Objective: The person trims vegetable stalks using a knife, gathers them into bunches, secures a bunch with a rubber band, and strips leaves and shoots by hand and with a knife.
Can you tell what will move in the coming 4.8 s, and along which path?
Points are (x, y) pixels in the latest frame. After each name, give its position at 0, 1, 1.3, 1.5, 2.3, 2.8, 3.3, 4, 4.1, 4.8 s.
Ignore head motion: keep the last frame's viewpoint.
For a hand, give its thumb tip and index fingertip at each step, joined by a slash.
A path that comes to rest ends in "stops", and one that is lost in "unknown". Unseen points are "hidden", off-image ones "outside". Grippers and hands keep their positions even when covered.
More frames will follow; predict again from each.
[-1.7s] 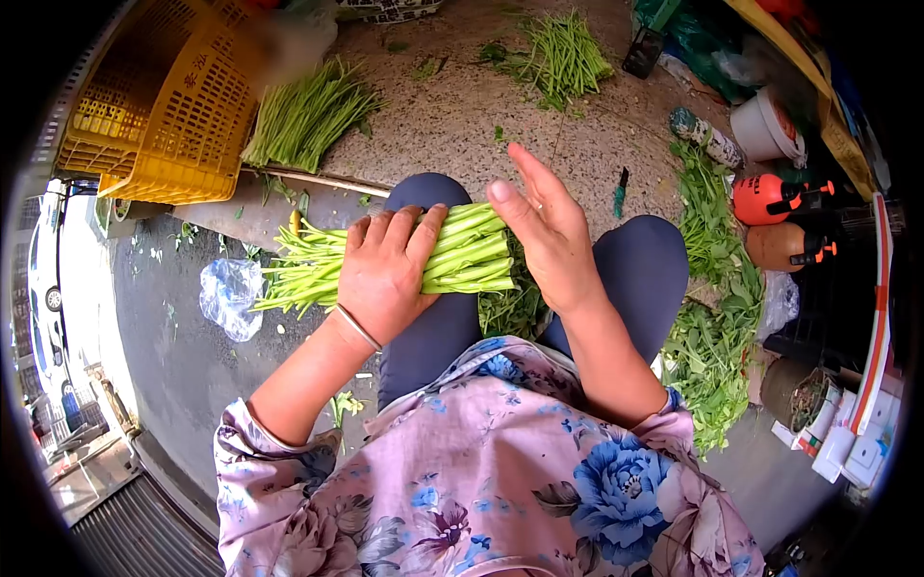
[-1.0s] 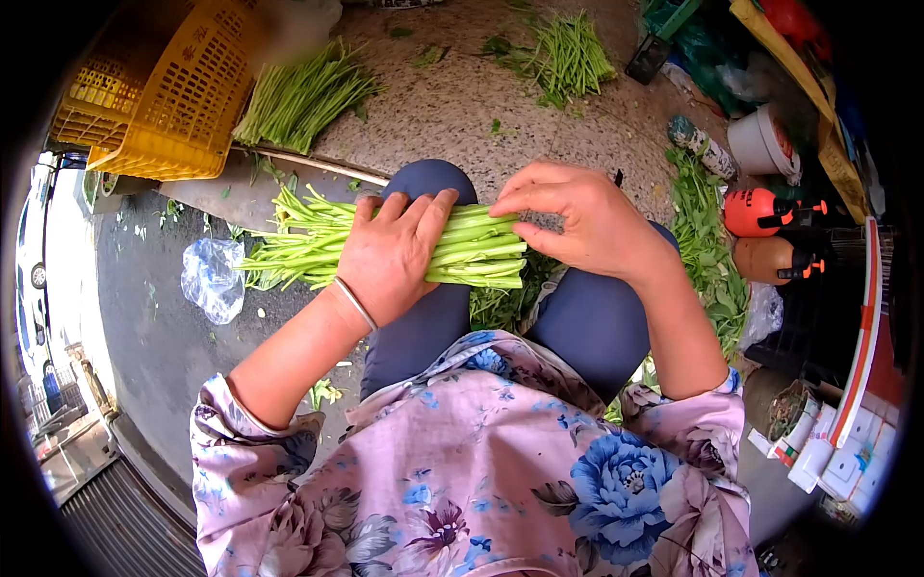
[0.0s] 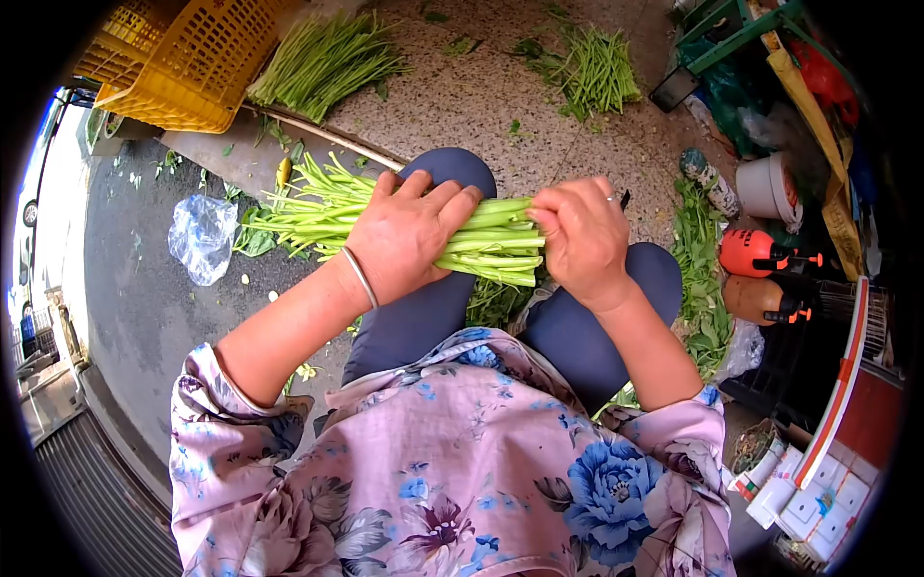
bunch of green stalks: (411, 228) (411, 227) (421, 231) (409, 232) (432, 216) (440, 221) (410, 232) (405, 223) (408, 224) (393, 226)
rubber band: hidden hidden hidden hidden hidden (514, 157) (443, 175) (475, 181) (481, 199) (421, 239)
left hand: (450, 254)/(471, 194) (424, 256)/(461, 188) (414, 260)/(442, 188) (406, 263)/(413, 184) (442, 252)/(432, 163) (454, 260)/(463, 184) (428, 263)/(445, 190) (426, 255)/(436, 137) (431, 254)/(434, 135) (445, 253)/(468, 156)
right hand: (533, 216)/(532, 214) (502, 218)/(497, 177) (653, 253)/(664, 194) (669, 289)/(664, 290) (650, 233)/(650, 236) (517, 152)/(511, 139) (448, 163)/(444, 157) (533, 197)/(578, 226) (553, 213)/(548, 260) (458, 309)/(392, 277)

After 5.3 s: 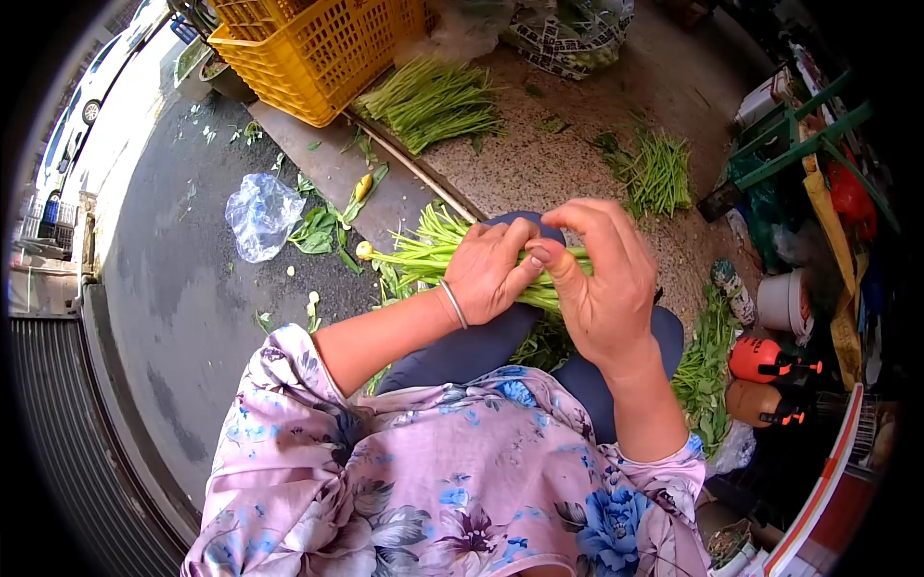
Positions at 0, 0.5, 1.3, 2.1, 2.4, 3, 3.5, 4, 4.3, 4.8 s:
bunch of green stalks: (479, 265) (490, 263) (468, 275) (606, 178) (593, 190) (624, 213) (493, 99) (447, 116) stops
rubber band: (539, 296) (542, 311) (494, 279) (611, 256) (607, 274) (605, 288) hidden hidden hidden hidden
left hand: (542, 266)/(532, 244) (539, 242)/(541, 245) (503, 340)/(540, 258) (571, 248)/(626, 203) (590, 172)/(610, 169) (652, 207)/(640, 184) (470, 76)/(418, 59) (438, 73)/(398, 45) (498, 107)/(488, 80) (591, 192)/(590, 172)
right hand: (532, 244)/(558, 247) (565, 386)/(568, 320) (545, 279)/(531, 271) (595, 268)/(596, 235) (596, 291)/(599, 255) (586, 307)/(594, 269) (456, 94)/(446, 101) (440, 136)/(447, 151) (623, 98)/(606, 106) unknown

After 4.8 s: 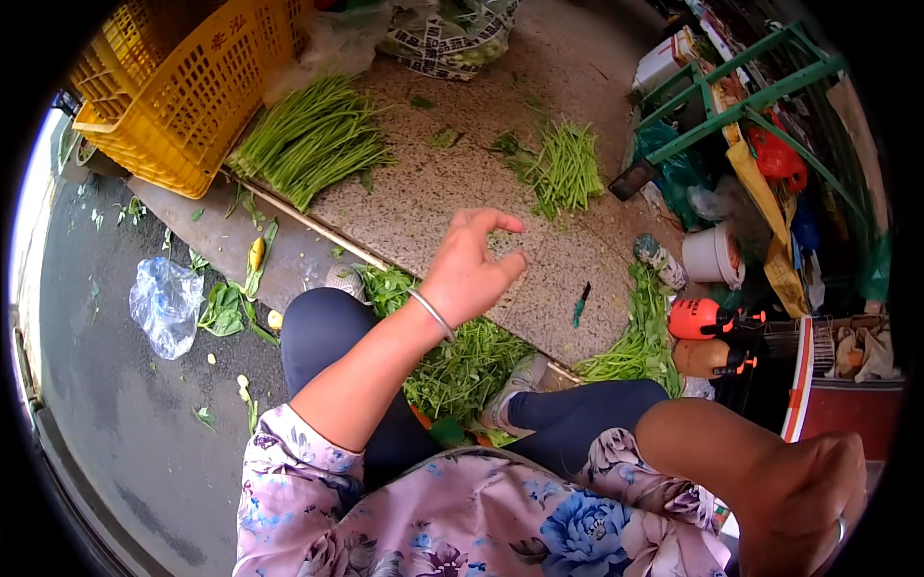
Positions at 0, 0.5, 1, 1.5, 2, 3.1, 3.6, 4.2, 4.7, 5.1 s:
loose pile of green stalks: (566, 166) (566, 166) (566, 166) (563, 171) (541, 211) (558, 214) (554, 221) (542, 225) stops
left hand: (523, 260)/(516, 230) (548, 294)/(546, 262) (516, 197)/(504, 185) (571, 186)/(551, 183) (550, 238)/(541, 234) (562, 210)/(580, 187) (562, 218)/(576, 202) (563, 212)/(569, 202) (564, 211)/(569, 205) (558, 218)/(573, 208)

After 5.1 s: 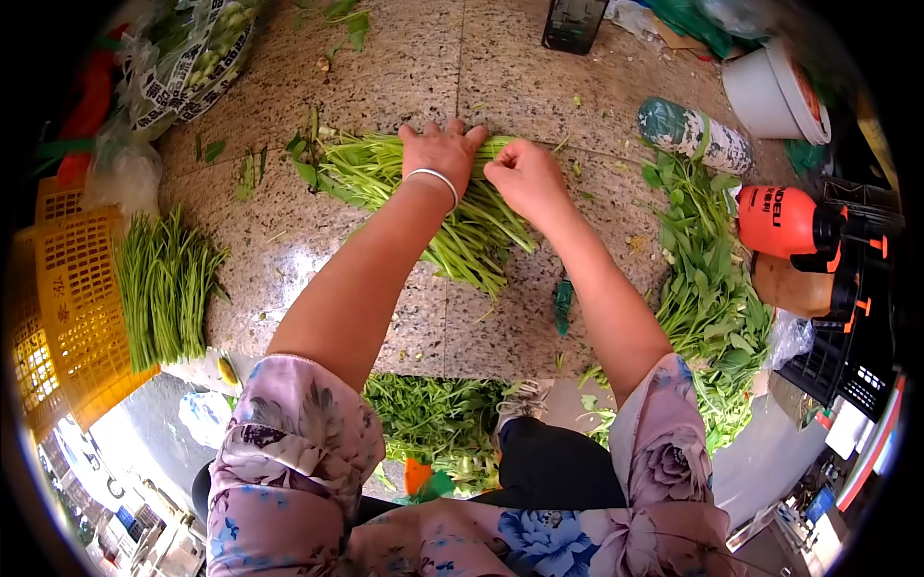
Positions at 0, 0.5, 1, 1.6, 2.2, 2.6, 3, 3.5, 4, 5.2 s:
left hand: (454, 171)/(475, 132) (453, 181)/(474, 133) (452, 181)/(476, 139) (448, 187)/(477, 143) (454, 186)/(501, 126) (465, 186)/(510, 126) (386, 468)/(425, 427) (392, 433)/(409, 397) (397, 445)/(416, 403) (397, 452)/(415, 410)
right hand: (488, 161)/(497, 165) (542, 141)/(550, 157) (538, 149)/(534, 156) (542, 147)/(540, 153) (545, 255)/(542, 250) (644, 248)/(647, 237) (644, 244)/(648, 245) (633, 125)/(629, 128) (627, 140)/(627, 139) (659, 224)/(660, 215)

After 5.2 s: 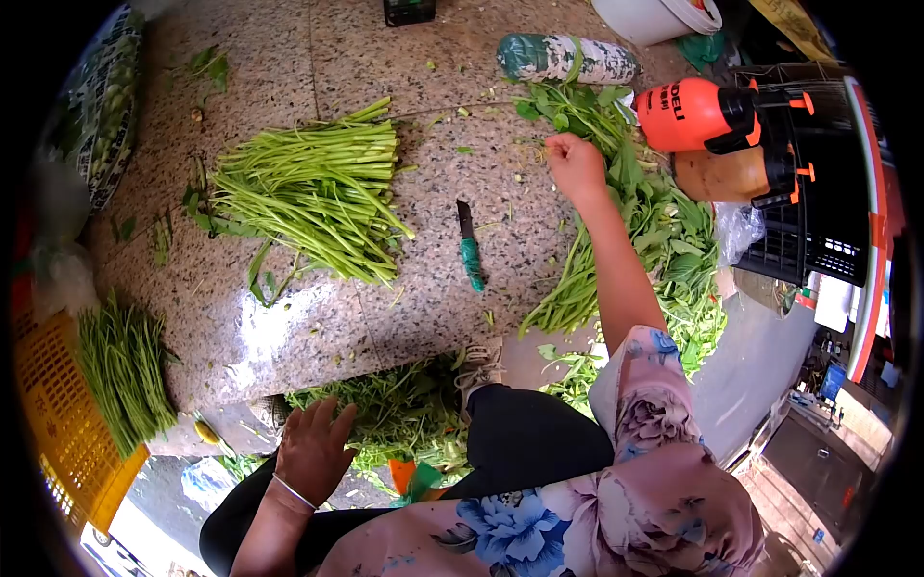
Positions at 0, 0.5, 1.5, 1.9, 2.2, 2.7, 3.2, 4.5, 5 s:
left hand: (352, 453)/(352, 407) (350, 455)/(350, 409) (351, 458)/(348, 415) (351, 458)/(345, 415) (344, 451)/(346, 413) (341, 440)/(345, 400) (346, 437)/(345, 392) (348, 458)/(346, 415) (352, 507)/(359, 467)
right hand: (548, 153)/(548, 145) (524, 189)/(514, 179) (496, 299)/(485, 282) (545, 437)/(455, 437) (486, 432)/(434, 427) (510, 418)/(461, 434) (417, 16)/outside (412, 130)/(421, 115) (419, 273)/(414, 253)

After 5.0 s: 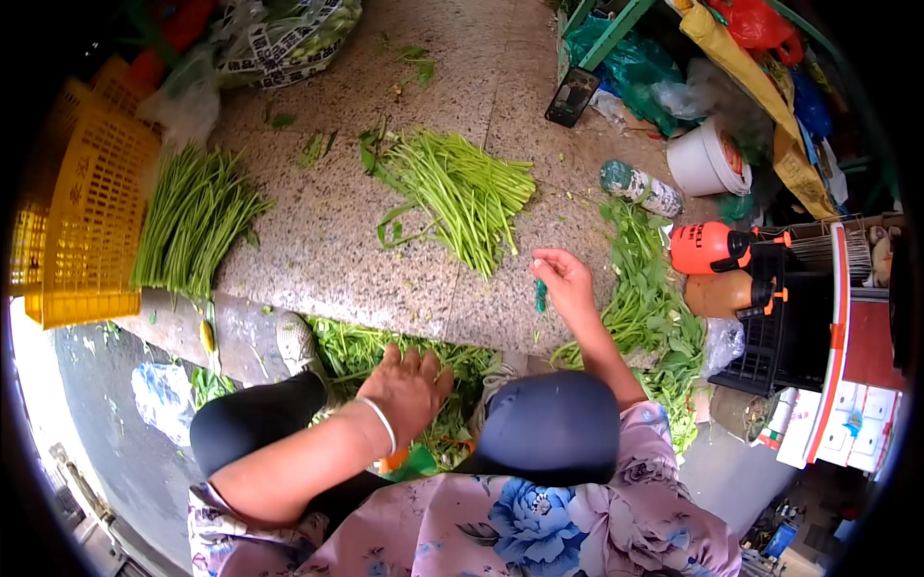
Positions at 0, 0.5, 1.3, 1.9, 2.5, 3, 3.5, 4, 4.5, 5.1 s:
green-handled knife: (540, 290) (540, 290) (540, 290) (540, 290) (540, 290) (545, 270) (486, 321) (494, 324) (448, 334) (449, 246)
pair of thin green stalks: hidden hidden hidden (452, 302) (364, 285) (355, 291) (394, 331) (394, 355) (350, 326) (301, 291)
left hand: (421, 400)/(442, 370) (379, 444)/(381, 399) (377, 388)/(381, 353) (392, 333)/(396, 323) (370, 306)/(390, 295) (356, 329)/(374, 323) (375, 359)/(388, 363) (375, 377)/(381, 386) (367, 383)/(370, 387) (327, 312)/(337, 308)
right hand: (538, 260)/(536, 251) (483, 255)/(490, 256) (486, 258)/(490, 256) (456, 316)/(461, 309) (385, 355)/(388, 345) (535, 284)/(547, 283) (487, 308)/(473, 309) (490, 327)/(491, 321) (444, 338)/(438, 332) (439, 262)/(451, 261)

